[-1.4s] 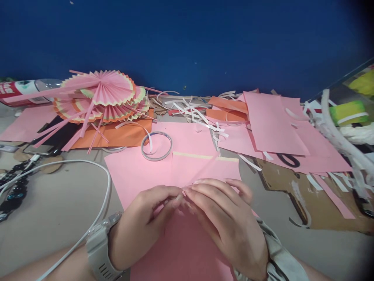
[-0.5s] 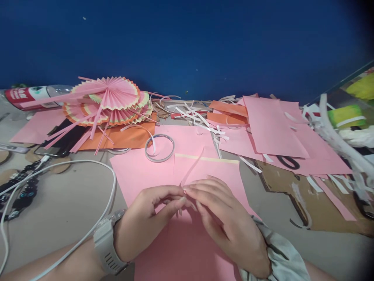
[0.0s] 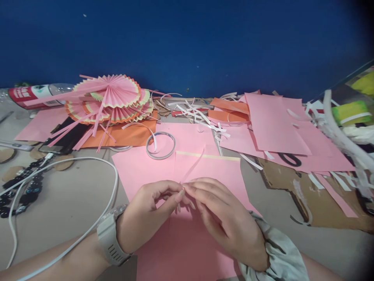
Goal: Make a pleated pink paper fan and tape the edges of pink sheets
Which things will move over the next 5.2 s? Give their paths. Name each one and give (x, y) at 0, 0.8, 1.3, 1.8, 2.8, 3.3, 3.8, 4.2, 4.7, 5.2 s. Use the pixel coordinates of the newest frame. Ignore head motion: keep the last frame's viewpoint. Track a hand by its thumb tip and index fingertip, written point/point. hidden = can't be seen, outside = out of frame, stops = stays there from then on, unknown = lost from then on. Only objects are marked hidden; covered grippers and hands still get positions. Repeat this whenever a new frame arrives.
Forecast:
narrow pink paper strip: (193, 165) (192, 167) (192, 168) (192, 168) (205, 180) (206, 179) (206, 199) (224, 162) outside (369, 192)
white tape backing strip: hidden hidden hidden hidden hidden hidden (187, 169) (178, 167) hidden hidden
left hand: (184, 193)/(190, 202) (183, 201)/(189, 205) (184, 201)/(191, 204) (185, 203)/(190, 206) (185, 206)/(191, 208) (183, 201)/(190, 206) (184, 195)/(189, 205) (161, 171)/(164, 183) (111, 80)/(125, 69) (226, 161)/(247, 207)
right hand: (201, 204)/(181, 189) (194, 201)/(188, 203) (194, 201)/(188, 203) (196, 201)/(190, 202) (193, 201)/(192, 206) (196, 194)/(196, 198) (219, 193)/(200, 188) (256, 157)/(254, 168) unknown

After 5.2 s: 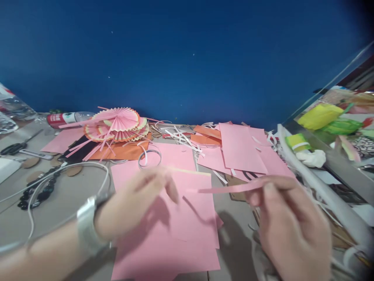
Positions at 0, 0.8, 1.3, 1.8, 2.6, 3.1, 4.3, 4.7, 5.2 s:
narrow pink paper strip: (240, 187) (201, 204) (209, 217) (217, 228) (183, 200) stops
pink sheet with yellow edge: (186, 207) (186, 207) (185, 213) (203, 234) (187, 234) stops
left hand: (169, 167)/(179, 193) (183, 247)/(201, 253) (159, 250)/(166, 203) (162, 274)/(177, 223) (159, 268)/(171, 209) (158, 266)/(171, 207) unknown
right hand: (261, 188)/(251, 189) (203, 225)/(187, 204) unknown

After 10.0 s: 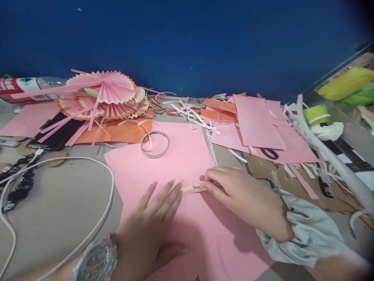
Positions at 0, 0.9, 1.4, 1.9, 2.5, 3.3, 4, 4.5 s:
left hand: (190, 247)/(183, 194) (190, 250)/(190, 193) (189, 250)/(190, 194) (194, 249)/(196, 192) (192, 253)/(189, 195) unknown
right hand: (205, 178)/(212, 189) (204, 184)/(211, 191) (204, 183)/(210, 190) (206, 183)/(213, 191) (204, 186)/(209, 191) (210, 190)/(219, 199) (210, 188)/(218, 198) (211, 187)/(213, 196)

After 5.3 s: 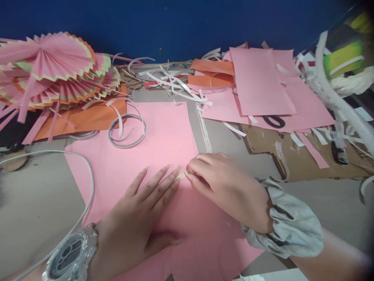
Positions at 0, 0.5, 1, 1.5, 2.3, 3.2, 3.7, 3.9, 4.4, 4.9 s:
narrow pink paper strip: (185, 177) (180, 181) (179, 180) (177, 180) (180, 179) (182, 179) (179, 178) (178, 176) (180, 176) (176, 179)
pink sheet with yellow edge: (202, 219) (202, 219) (202, 219) (193, 224) (195, 219) (193, 220) (190, 221) stops
left hand: (180, 237)/(182, 182) (172, 242)/(171, 186) (178, 244)/(178, 183) (177, 237)/(175, 188) (176, 241)/(176, 185) unknown
right hand: (192, 172)/(195, 180) (188, 174)/(191, 182) (185, 174)/(189, 178) (186, 175)/(189, 180) (194, 169)/(201, 176) (195, 167)/(202, 177) (190, 166)/(192, 174) stops

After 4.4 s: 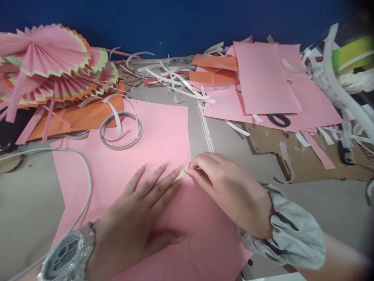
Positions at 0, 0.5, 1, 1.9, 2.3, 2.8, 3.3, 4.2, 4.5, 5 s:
narrow pink paper strip: (181, 177) (177, 180) (177, 179) (178, 179) (178, 178) (179, 178) (167, 186) (166, 193) (166, 192) (166, 188)
pink sheet with yellow edge: (189, 222) (190, 223) (192, 219) (192, 219) (194, 220) (195, 221) (185, 226) (187, 234) (188, 233) (190, 227)
left hand: (181, 234)/(184, 180) (178, 229)/(187, 189) (177, 231)/(186, 189) (175, 226)/(183, 188) (175, 227)/(182, 188) (175, 225)/(183, 188) (162, 201)/(165, 176) (159, 195)/(150, 210) (159, 194)/(149, 209) (157, 192)/(152, 206)
right hand: (195, 169)/(196, 177) (193, 170)/(195, 177) (199, 165)/(190, 161) (193, 175)/(195, 164) (197, 170)/(195, 166) (199, 165)/(194, 167) (188, 173)/(193, 182) (187, 187)/(186, 187) (195, 170)/(196, 180) (197, 162)/(202, 177)

